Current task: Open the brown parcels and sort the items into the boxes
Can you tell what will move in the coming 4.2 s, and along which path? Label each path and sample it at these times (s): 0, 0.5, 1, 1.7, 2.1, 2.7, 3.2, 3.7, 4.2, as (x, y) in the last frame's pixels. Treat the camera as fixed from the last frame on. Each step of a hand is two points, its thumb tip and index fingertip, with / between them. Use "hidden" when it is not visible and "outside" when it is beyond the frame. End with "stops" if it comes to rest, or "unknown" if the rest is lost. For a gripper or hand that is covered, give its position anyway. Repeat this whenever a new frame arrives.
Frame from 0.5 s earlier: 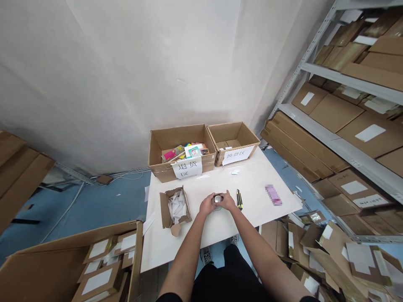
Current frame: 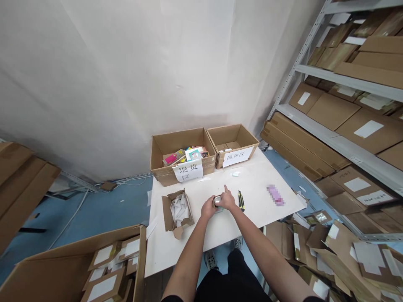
white jar with silver lid: (218, 200) (221, 193) (225, 184) (237, 172) (240, 173) (231, 170) (222, 191) (219, 194) (219, 201)
left hand: (218, 210)/(215, 196) (220, 211)/(214, 194) (231, 184)/(217, 167) (248, 168)/(221, 148) (250, 169)/(222, 151) (240, 165)/(218, 148) (225, 185)/(216, 177) (222, 195)/(213, 189) (212, 200)/(209, 197)
right hand: (217, 205)/(219, 200) (222, 193)/(225, 187) (226, 178)/(227, 171) (240, 190)/(244, 161) (244, 191)/(249, 161) (232, 186)/(241, 160) (225, 196)/(225, 195) (224, 198)/(226, 202) (225, 197)/(225, 200)

